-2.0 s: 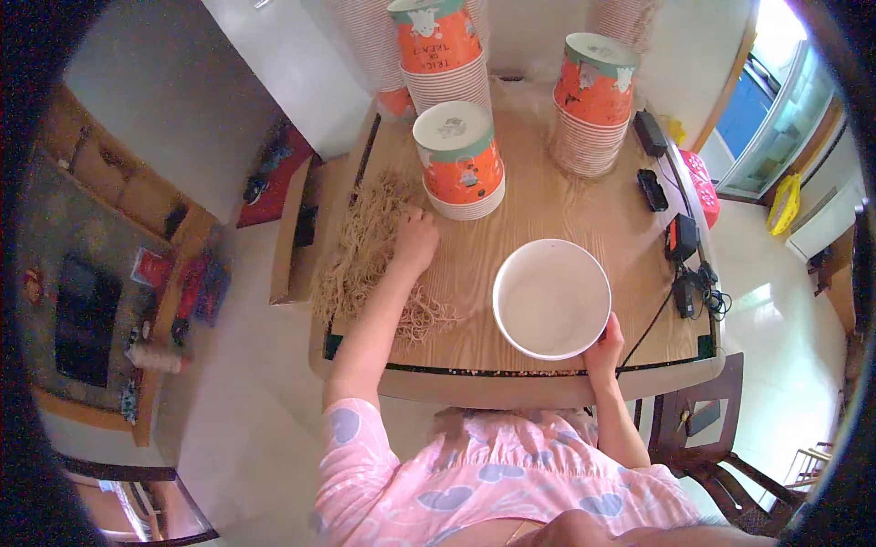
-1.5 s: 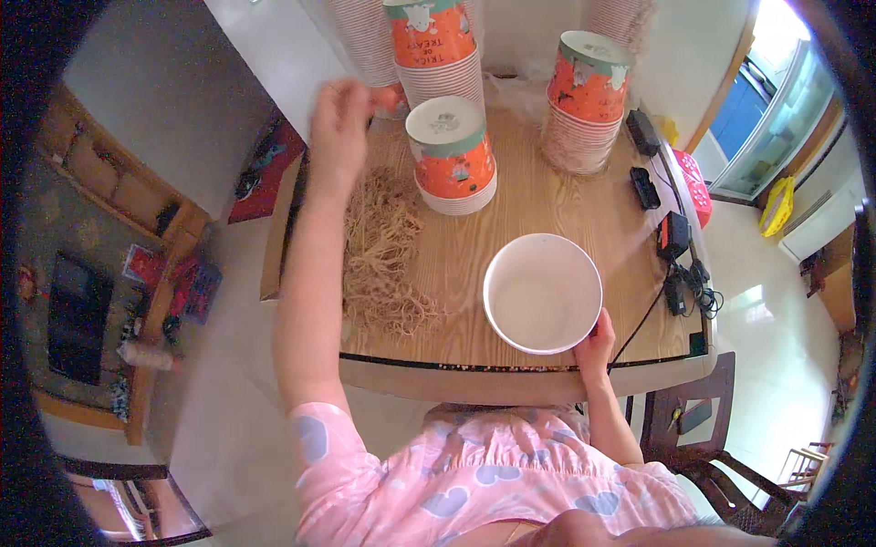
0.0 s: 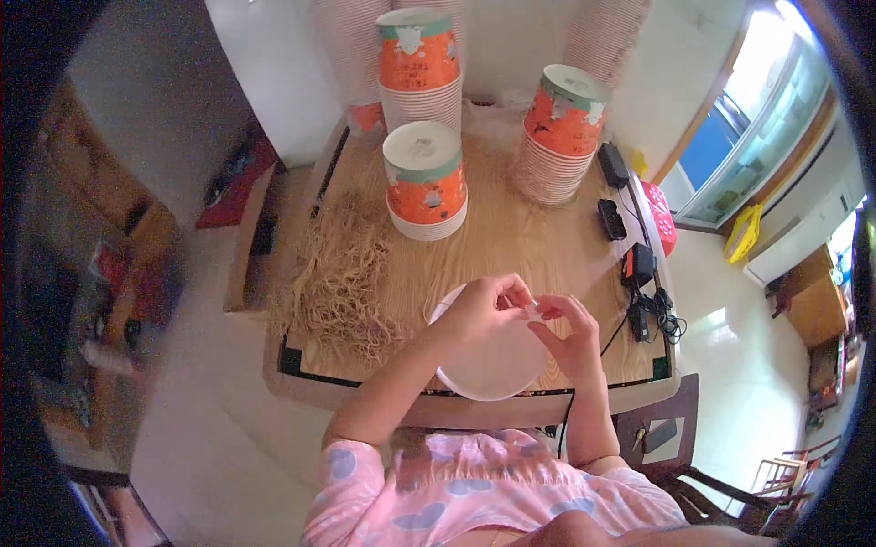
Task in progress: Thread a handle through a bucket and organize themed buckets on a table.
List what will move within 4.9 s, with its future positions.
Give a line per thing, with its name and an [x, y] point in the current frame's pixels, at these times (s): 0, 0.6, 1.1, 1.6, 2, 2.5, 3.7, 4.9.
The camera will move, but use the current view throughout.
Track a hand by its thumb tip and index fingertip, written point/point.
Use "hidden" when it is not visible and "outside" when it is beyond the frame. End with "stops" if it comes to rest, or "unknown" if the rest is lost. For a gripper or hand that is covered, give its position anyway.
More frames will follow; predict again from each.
orange paper bucket with white interior: [487, 347] [489, 343] [491, 343] [491, 342] [491, 341] [490, 341] [484, 313] [427, 322]
strand of jute twine: [531, 306] [541, 318] [527, 316] [532, 318] [529, 314] [531, 314] [461, 295] [458, 364]
left hand: [526, 313]/[525, 302] [532, 325]/[535, 319] [521, 321]/[520, 318] [525, 325]/[522, 323] [525, 319]/[523, 317] [529, 320]/[527, 318] [533, 344]/[522, 342] [505, 397]/[504, 391]
right hand: [533, 323]/[541, 303] [548, 314]/[550, 325] [556, 318]/[550, 315] [550, 320]/[544, 314] [550, 321]/[543, 313] [545, 321]/[540, 315] [532, 364]/[533, 362] [525, 344]/[517, 344]

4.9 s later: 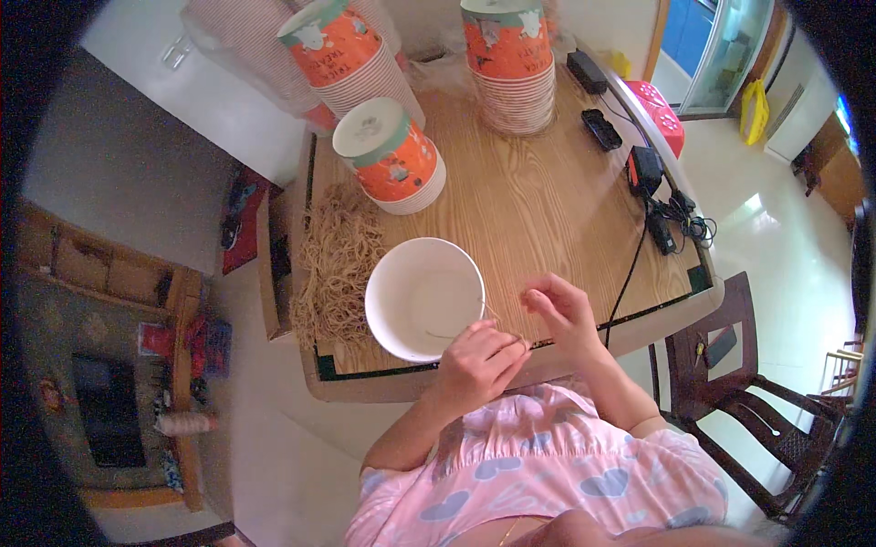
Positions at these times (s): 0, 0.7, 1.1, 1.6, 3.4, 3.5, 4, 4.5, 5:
orange paper bucket with white interior: [424, 299] [424, 299] [424, 299] [424, 299] [428, 286] [416, 285] [489, 288] [485, 274] [485, 274]
strand of jute twine: [465, 332] [452, 357] [487, 351] [496, 314] [457, 307] [454, 307] [475, 288] [531, 287] [501, 258]
left hand: [523, 355]/[520, 349] [453, 382]/[449, 376] [474, 349]/[472, 339] [486, 349]/[484, 298] [458, 278]/[457, 268] [458, 278]/[458, 269] [468, 296]/[474, 285] [521, 291]/[526, 277] [534, 297]/[533, 296]
right hand: [532, 292]/[525, 294] [605, 249]/[593, 250] [501, 375]/[489, 364] [523, 335]/[520, 328] [490, 258]/[492, 250] [467, 244]/[467, 233] [531, 350]/[528, 333] [539, 290]/[545, 285] [543, 292]/[547, 293]

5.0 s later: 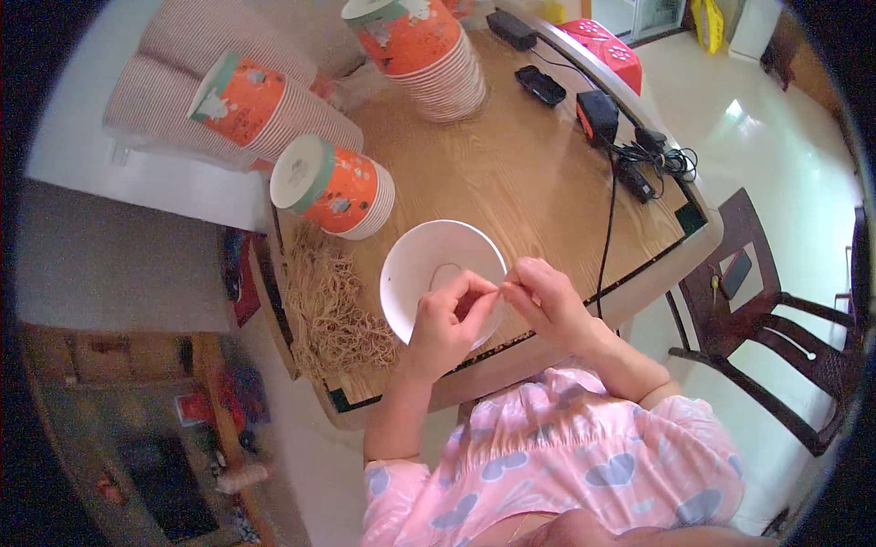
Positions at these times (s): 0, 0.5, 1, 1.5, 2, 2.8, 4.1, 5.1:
orange paper bucket with white interior: [442, 282] [442, 282] [442, 282] [442, 282] [442, 282] [446, 285] [435, 282] [446, 257]
strand of jute twine: [450, 268] [470, 268] [469, 268] [472, 270] [469, 266] [466, 266] [458, 301] [454, 319]
left hand: [497, 299]/[496, 297] [474, 303]/[476, 294] [480, 308]/[483, 296] [483, 306]/[484, 295] [485, 304]/[487, 294] [486, 303]/[486, 297] [511, 341]/[510, 331] [486, 318]/[482, 318]
right hand: [504, 291]/[510, 291] [520, 289]/[517, 282] [510, 307]/[512, 295] [516, 308]/[519, 297] [505, 310]/[509, 296] [519, 302]/[517, 290] [492, 306]/[489, 309] [500, 318]/[503, 317]

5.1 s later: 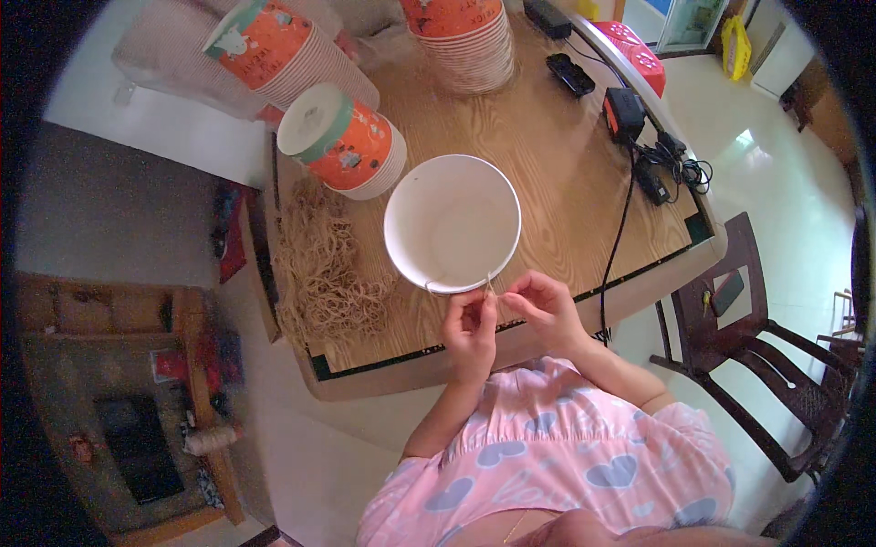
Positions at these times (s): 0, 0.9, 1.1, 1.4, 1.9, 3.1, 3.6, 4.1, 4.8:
left hand: [490, 296]/[486, 295] [494, 315]/[494, 303] [496, 311]/[493, 299] [488, 304]/[490, 295] [491, 303]/[488, 292] [488, 304]/[484, 296] [487, 302]/[485, 296] [486, 300]/[481, 298] [479, 298]/[480, 299]
right hand: [505, 297]/[508, 297] [506, 302]/[511, 292] [504, 297]/[512, 287] [505, 297]/[512, 288] [508, 301]/[504, 293] [502, 303]/[501, 302] [498, 297]/[491, 300] [499, 300]/[498, 300] [509, 319]/[497, 306]

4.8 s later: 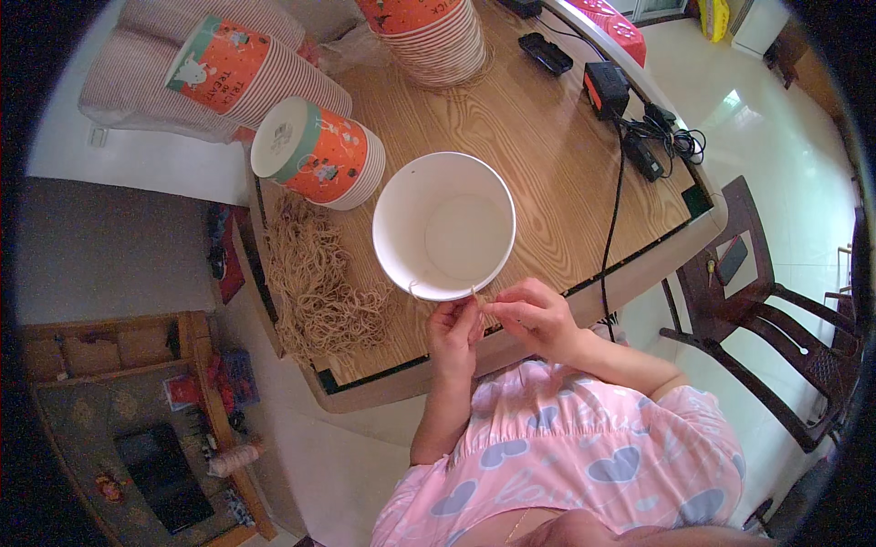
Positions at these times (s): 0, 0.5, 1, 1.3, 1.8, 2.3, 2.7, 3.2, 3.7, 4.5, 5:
strand of jute twine: [446, 302] [447, 303] [446, 302] [447, 302] [447, 302] [448, 301] [447, 302] [460, 301] [466, 308] [462, 300] [462, 301]
left hand: [474, 299]/[475, 300] [471, 304]/[472, 304] [478, 304]/[475, 300] [475, 303]/[475, 299] [475, 302]/[475, 295] [481, 305]/[475, 297] [482, 305]/[474, 298] [481, 306]/[476, 300] [491, 313]/[485, 299] [470, 306]/[464, 298] [471, 309]/[465, 303]
right hand: [506, 318]/[492, 307] [509, 319]/[492, 309] [504, 313]/[491, 298] [496, 302]/[490, 286] [494, 298]/[491, 292] [494, 301]/[492, 295] [493, 301]/[492, 297] [494, 307]/[489, 296] stops

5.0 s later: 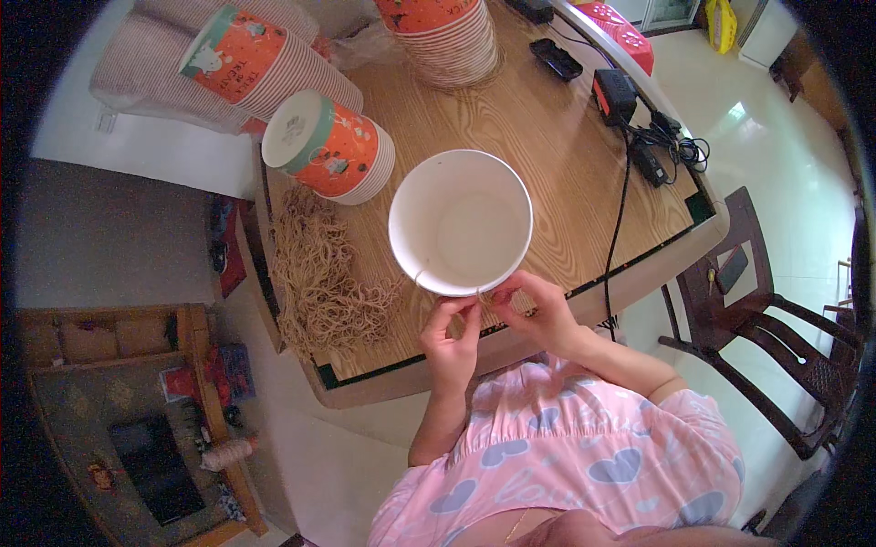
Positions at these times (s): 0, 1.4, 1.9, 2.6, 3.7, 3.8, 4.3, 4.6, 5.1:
orange paper bucket with white interior: [460, 223] [462, 223] [460, 218] [460, 217] [466, 214] [470, 210] stops
strand of jute twine: [468, 298] [477, 295] [479, 289] [480, 286] [493, 280] stops
left hand: [476, 307]/[471, 300] [480, 307]/[475, 298] [481, 301]/[476, 292] [480, 295]/[484, 290] [490, 288]/[488, 284] [487, 287]/[487, 281] stops
right hand: [500, 309]/[498, 294] [497, 302]/[496, 290] [502, 292]/[500, 286] stops

